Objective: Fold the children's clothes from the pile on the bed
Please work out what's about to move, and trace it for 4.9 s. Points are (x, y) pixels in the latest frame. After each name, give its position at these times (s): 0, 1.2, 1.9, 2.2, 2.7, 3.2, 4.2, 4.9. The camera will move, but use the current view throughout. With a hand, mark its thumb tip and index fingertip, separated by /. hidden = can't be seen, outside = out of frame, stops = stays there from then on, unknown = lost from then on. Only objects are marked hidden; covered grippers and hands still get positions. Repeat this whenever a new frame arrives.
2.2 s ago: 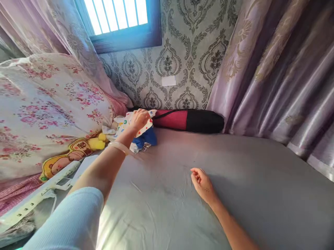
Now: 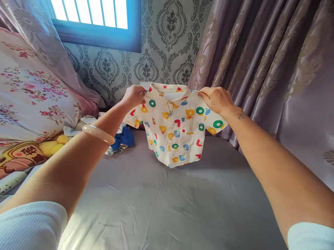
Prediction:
white child's shirt with colorful letters: (175, 127) (175, 127) (177, 132) (182, 134) (182, 136) (183, 126) (181, 130) (181, 125)
left hand: (146, 94)/(147, 95) (159, 101)/(157, 101) unknown
right hand: (197, 93)/(199, 96) (199, 109)/(200, 115) (197, 114)/(197, 116) (199, 108)/(199, 112) (201, 115)/(201, 116) (218, 100)/(214, 106) unknown

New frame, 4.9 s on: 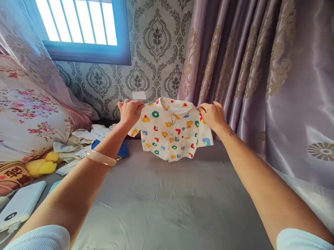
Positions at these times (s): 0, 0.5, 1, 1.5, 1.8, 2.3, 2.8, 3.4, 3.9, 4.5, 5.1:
white child's shirt with colorful letters: (171, 131) (169, 140) (164, 137) (165, 189) (171, 190) (170, 188) (167, 182) (165, 184) (168, 182) stops
left hand: (143, 106)/(145, 108) (136, 104)/(139, 106) (101, 83)/(106, 82) (141, 134)/(143, 137) (146, 150)/(148, 153) (149, 148)/(150, 150) (150, 150)/(152, 149) (134, 154)/(134, 155) (139, 154)/(137, 156) (141, 155)/(137, 156) (143, 145)/(142, 148)
right hand: (199, 107)/(196, 110) (204, 104)/(200, 104) (231, 89)/(220, 91) (194, 131)/(190, 131) (187, 148)/(183, 148) (185, 148)/(183, 149) (184, 149)/(182, 149) (198, 152)/(196, 159) (197, 153)/(198, 153) (199, 157)/(197, 156) (182, 160)/(183, 156)

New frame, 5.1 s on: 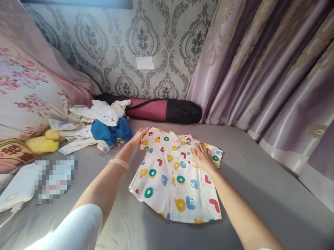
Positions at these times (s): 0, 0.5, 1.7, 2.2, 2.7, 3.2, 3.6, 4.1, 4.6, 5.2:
left hand: (150, 129)/(148, 132) (150, 133)/(147, 133) (173, 132)/(169, 130) (171, 134)/(170, 133) (164, 140)/(164, 132) (146, 167)/(144, 160) (141, 179)/(132, 183) (141, 182)/(133, 181) (141, 192)/(143, 185) (148, 183)/(150, 174)
right hand: (194, 150)/(196, 145) (194, 150)/(196, 145) (194, 150)/(196, 145) (194, 150)/(196, 145) (189, 146)/(191, 139) (198, 146)/(197, 141) (213, 180)/(219, 191) (212, 195)/(216, 202) (217, 199)/(222, 204) (207, 195)/(206, 189)

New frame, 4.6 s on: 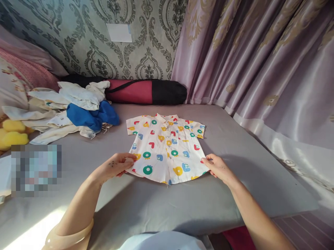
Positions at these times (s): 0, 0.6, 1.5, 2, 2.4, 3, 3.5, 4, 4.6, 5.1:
white child's shirt with colorful letters: (166, 147) (166, 147) (166, 147) (166, 149) (164, 150) (162, 150) (161, 147) (158, 145) (158, 144) (166, 147)
left hand: (137, 163)/(138, 160) (143, 156)/(143, 150) (161, 173)/(162, 159) (131, 122)/(127, 122) (132, 124)/(128, 123) (127, 122)/(125, 119) (129, 124)/(132, 121) (124, 121)/(125, 121) (127, 117)/(128, 117) (157, 125)/(154, 120)
right hand: (201, 159)/(205, 162) (194, 157)/(192, 154) (174, 170)/(170, 158) (177, 137)/(176, 132) (156, 126)/(158, 120) (152, 124)/(158, 119) (160, 115)/(157, 114) (146, 121)/(149, 116) (137, 124)/(139, 119) (176, 123)/(180, 120)

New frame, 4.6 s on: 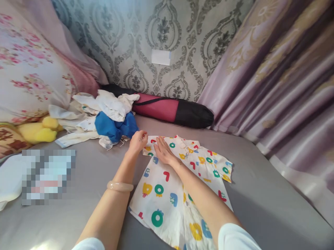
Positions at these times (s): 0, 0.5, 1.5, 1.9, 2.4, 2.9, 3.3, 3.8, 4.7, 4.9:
white child's shirt with colorful letters: (177, 181) (184, 185) (184, 185) (184, 185) (184, 185) (184, 185) (184, 185) (182, 187) (187, 189) (187, 189)
left hand: (147, 135)/(147, 134) (175, 150)/(172, 142) (181, 182)/(179, 166) (178, 207)/(177, 184) (164, 195)/(163, 173) (151, 181)/(148, 165) (182, 164)/(182, 154) (236, 174)/(230, 170) unknown
right hand: (155, 145)/(158, 138) (197, 152)/(200, 148) (190, 180)/(191, 166) (186, 209)/(184, 186) (201, 204)/(201, 183) (216, 196)/(216, 182) (232, 202)/(229, 204) (232, 215)/(235, 227) (236, 229)/(232, 223) (236, 228)/(228, 220)

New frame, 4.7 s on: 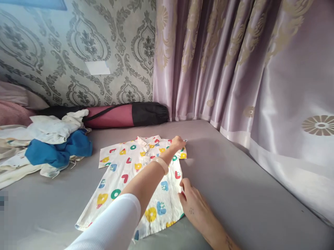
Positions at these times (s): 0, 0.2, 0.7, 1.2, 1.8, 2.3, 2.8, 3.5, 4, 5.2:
right hand: (184, 194)/(181, 190) (183, 193)/(178, 189) (173, 207)/(159, 193) (167, 218)/(155, 206) (162, 151)/(162, 143) (155, 144)/(160, 139) (151, 150)/(153, 142) (156, 176)/(157, 162) (150, 204)/(151, 182) (92, 161)/(99, 154)

